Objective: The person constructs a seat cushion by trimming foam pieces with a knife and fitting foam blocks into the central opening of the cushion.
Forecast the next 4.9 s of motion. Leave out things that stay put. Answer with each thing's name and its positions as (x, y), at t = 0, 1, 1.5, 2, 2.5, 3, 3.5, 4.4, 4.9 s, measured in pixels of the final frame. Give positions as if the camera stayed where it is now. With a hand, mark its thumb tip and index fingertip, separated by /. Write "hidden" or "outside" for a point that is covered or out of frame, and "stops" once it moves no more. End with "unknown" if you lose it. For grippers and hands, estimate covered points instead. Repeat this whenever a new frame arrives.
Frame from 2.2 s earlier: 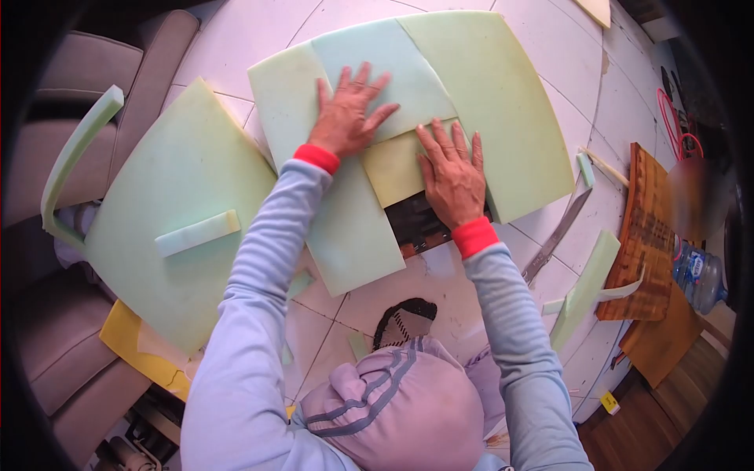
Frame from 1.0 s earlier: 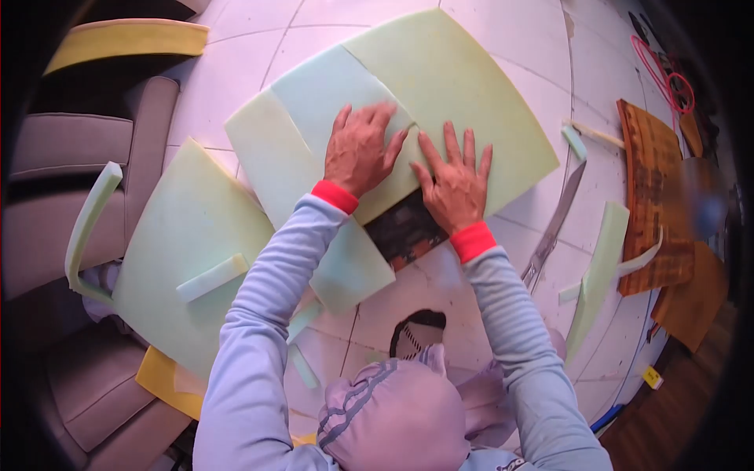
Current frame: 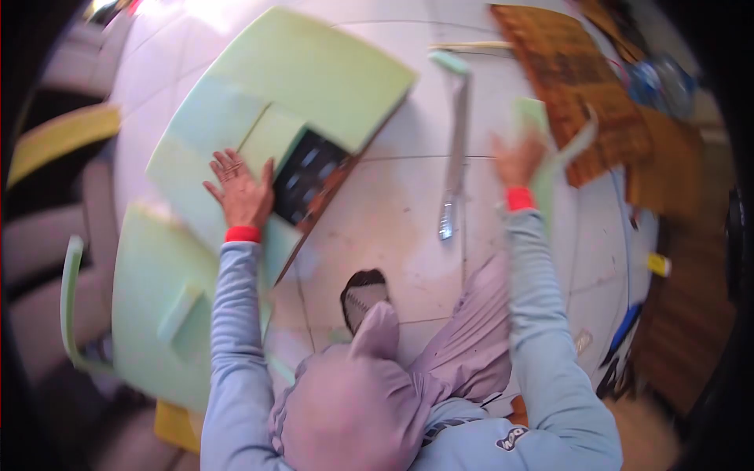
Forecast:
long tapered green foam strip: (538, 153) (395, 236) (369, 213) (500, 204) (503, 241) (518, 249) (511, 235) (376, 206) (311, 245)
thin whitish foam ribbon: (577, 141) (344, 274) (320, 316) (307, 338) hidden hidden hidden (314, 322) (314, 322)
left hand: (271, 165)/(226, 152) (269, 218)/(225, 224) (320, 248)/(330, 251) (251, 332)/(254, 332) (274, 310)/(267, 300) (344, 247)/(337, 234) (333, 247)/(331, 235) (284, 249)/(241, 214) (270, 249)/(248, 212)
right hand: (489, 140)/(522, 119) (360, 221)/(384, 175) (378, 183)/(348, 188) (533, 156)/(508, 148) (562, 224)/(549, 204) (566, 256)/(549, 232) (543, 247)/(541, 231) (388, 203)/(382, 166) (310, 237)/(317, 185)

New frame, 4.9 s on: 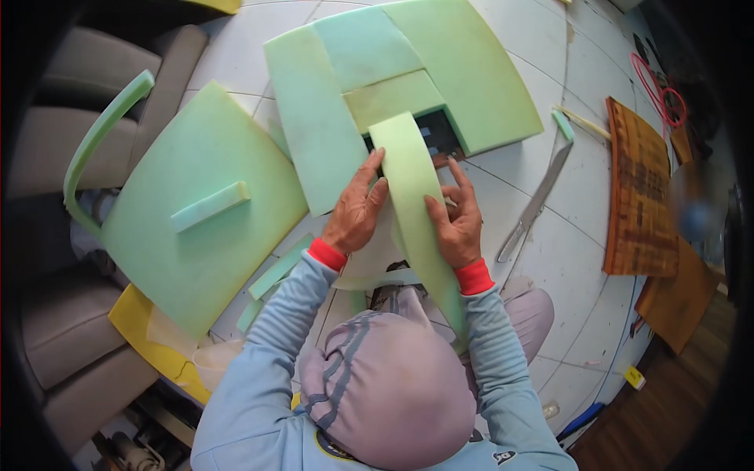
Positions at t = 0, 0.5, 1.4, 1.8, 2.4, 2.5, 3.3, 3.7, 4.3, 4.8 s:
patchwork foam seat cushion: (389, 88) (389, 88) (389, 88) (389, 88) (389, 88) (389, 88) (389, 88) (389, 88) (391, 85) (450, 56)
long tapered green foam strip: (418, 206) (389, 165) (451, 188) (416, 210) (408, 210) (405, 207) (404, 228) (409, 215) (414, 207) (355, 109)
left hand: (390, 188)/(376, 146) (365, 164)/(368, 149) (432, 211)/(421, 207) (346, 154)/(333, 127) (346, 156)/(339, 130) (345, 156)/(339, 130) (346, 156)/(337, 130) (350, 155)/(336, 129) (402, 134)/(376, 101) (414, 55)/(407, 28)
right hand: (430, 198)/(455, 160) (401, 168)/(412, 163) (459, 151)/(462, 127) (417, 176)/(421, 154) (407, 174)/(413, 150) (405, 172)/(412, 150) (376, 164)/(371, 142) (383, 156)/(377, 135) (507, 93)/(527, 86) (502, 138)/(520, 157)

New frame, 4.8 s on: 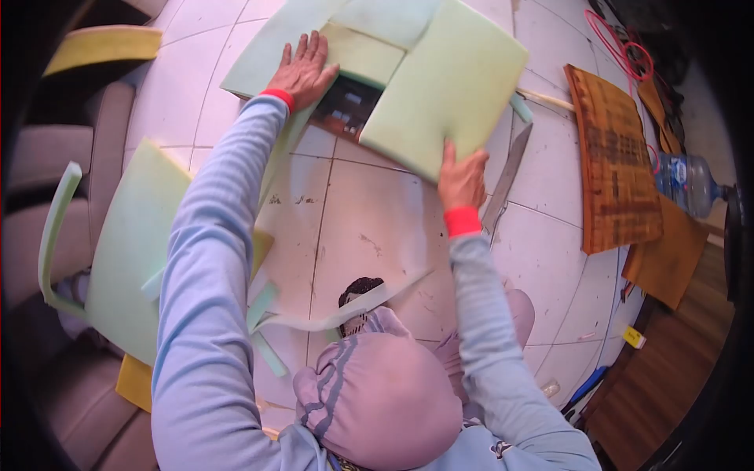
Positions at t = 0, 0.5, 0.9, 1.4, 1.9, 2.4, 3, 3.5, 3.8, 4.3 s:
patchwork foam seat cushion: (377, 57) (438, 123) (424, 114) stops
long tapered green foam strip: (283, 144) (270, 183) (270, 218) (297, 193) (300, 194) (298, 198) (299, 205) (270, 186) (260, 188) (353, 219)
long steel knife: (504, 183) (513, 243) (543, 240) (302, 158) (344, 194) (325, 175) (350, 206) (348, 231) (341, 225) (375, 260)
left hand: (334, 68)/(322, 37) (398, 130)/(376, 79) (316, 170)/(273, 149) (297, 152)/(296, 161) (298, 152)/(295, 160) (297, 152)/(294, 159) (290, 157)/(288, 160) (277, 164)/(254, 147) (284, 194)/(236, 173) (366, 227)/(352, 174)
right hand: (448, 144)/(471, 159) (475, 261)/(506, 258) (510, 269)/(522, 265) (364, 208)/(336, 178) (402, 250)/(377, 220) (394, 238)/(365, 205) (417, 267)/(390, 234) (409, 290)/(393, 261) (398, 286)/(391, 256) (402, 256)/(403, 234)

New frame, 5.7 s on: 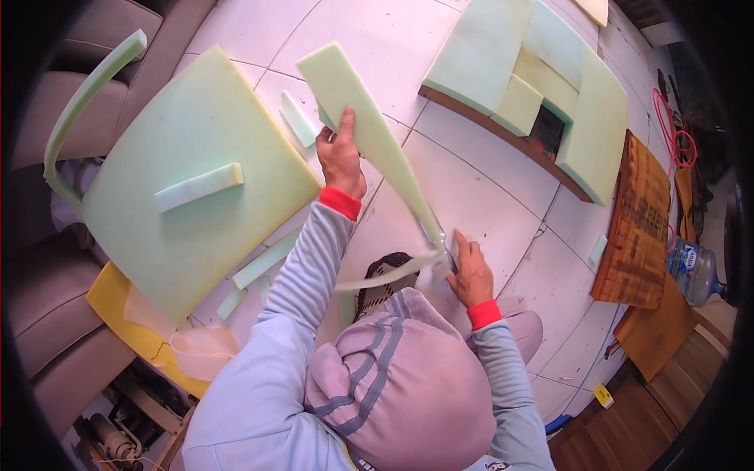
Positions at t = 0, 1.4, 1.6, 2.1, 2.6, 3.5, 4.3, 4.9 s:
patchwork foam seat cushion: (542, 85) (542, 85) (542, 85) (542, 85) (542, 85) (542, 85) (537, 88) (505, 107)
long tapered green foam strip: (368, 130) (439, 164) (437, 163) (437, 163) (436, 163) (549, 184) (526, 175) (423, 173)
long steel knife: (443, 245) (439, 194) (438, 195) (444, 204) (475, 234) (491, 248) stops
left hand: (345, 109)/(338, 117) (416, 148)/(410, 131) (415, 149)/(410, 132) (414, 149)/(409, 132) (414, 135)/(407, 123) (359, 126)/(351, 114) (533, 167)/(510, 146) (417, 172)/(407, 160)
right hand: (448, 265)/(460, 230) (464, 225)/(467, 212) (459, 223)/(463, 210) (469, 236)/(474, 228) (513, 277)/(521, 269) (539, 202)/(567, 194) (602, 172)/(611, 174) (514, 233)/(537, 242)

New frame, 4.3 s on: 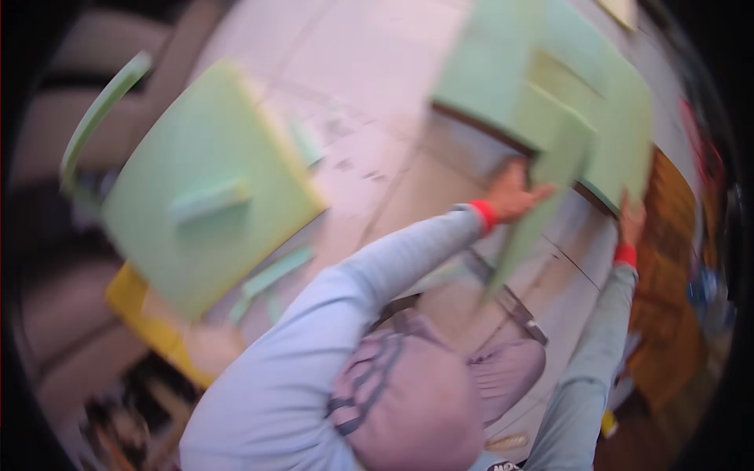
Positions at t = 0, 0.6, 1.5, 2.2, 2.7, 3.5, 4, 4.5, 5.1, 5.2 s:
patchwork foam seat cushion: (560, 94) (520, 118) stops
long tapered green foam strip: (542, 194) (429, 192) (412, 239) (412, 239) (424, 234) (462, 183) (455, 189) (494, 166) (460, 199) (461, 200)
light blue rectangular foam bar: (210, 201) (210, 201) (375, 181) (448, 144) (313, 156) stops
left hand: (548, 189)/(525, 162) (417, 196)/(410, 179) (356, 153)/(396, 151) (438, 170)/(439, 133) (410, 243)/(401, 213) (459, 175)/(457, 151) (466, 179)/(467, 155) (478, 188)/(507, 152) (501, 170)/(519, 155) (500, 171)/(521, 158)
right hand: (626, 190)/(635, 192) (523, 259)/(549, 268) (524, 272)/(547, 271) (525, 274)/(549, 273) (442, 238)/(473, 218) (521, 153)/(525, 160) (526, 155)/(527, 161) (526, 159)/(528, 165) (547, 174)/(551, 155) (547, 173)/(550, 152)

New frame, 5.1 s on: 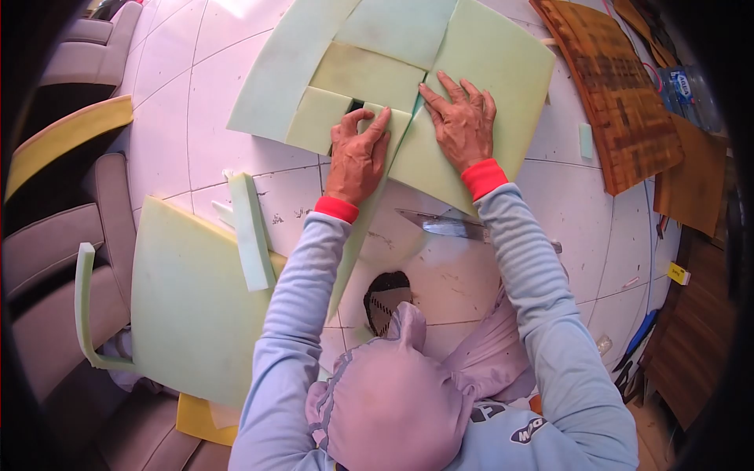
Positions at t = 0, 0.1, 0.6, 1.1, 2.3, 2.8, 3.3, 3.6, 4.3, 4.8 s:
long tapered green foam strip: (371, 188) (371, 189) (370, 198) (358, 219) (356, 212) (357, 214) (362, 217) (359, 228) (304, 234) (304, 234)
long steel knife: (454, 227) (454, 227) (454, 227) (454, 227) (466, 203) (328, 159) (421, 204) (404, 200) (451, 239) (428, 245)
left hand: (385, 139)/(390, 114) (384, 141)/(392, 116) (391, 141)/(401, 115) (399, 151)/(408, 118) (341, 179)/(347, 175) (339, 176)/(345, 178) (342, 177)/(345, 179) (341, 180)/(346, 181) (383, 185)/(350, 156) (397, 153)/(389, 119)
right hand: (434, 107)/(424, 89) (432, 107)/(420, 87) (432, 108)/(418, 88) (428, 107)/(418, 84) (537, 245)/(523, 234) (410, 190)/(360, 169) (508, 243)/(465, 221) (493, 240)/(450, 219) (503, 252)/(493, 227) (425, 170)/(423, 138)

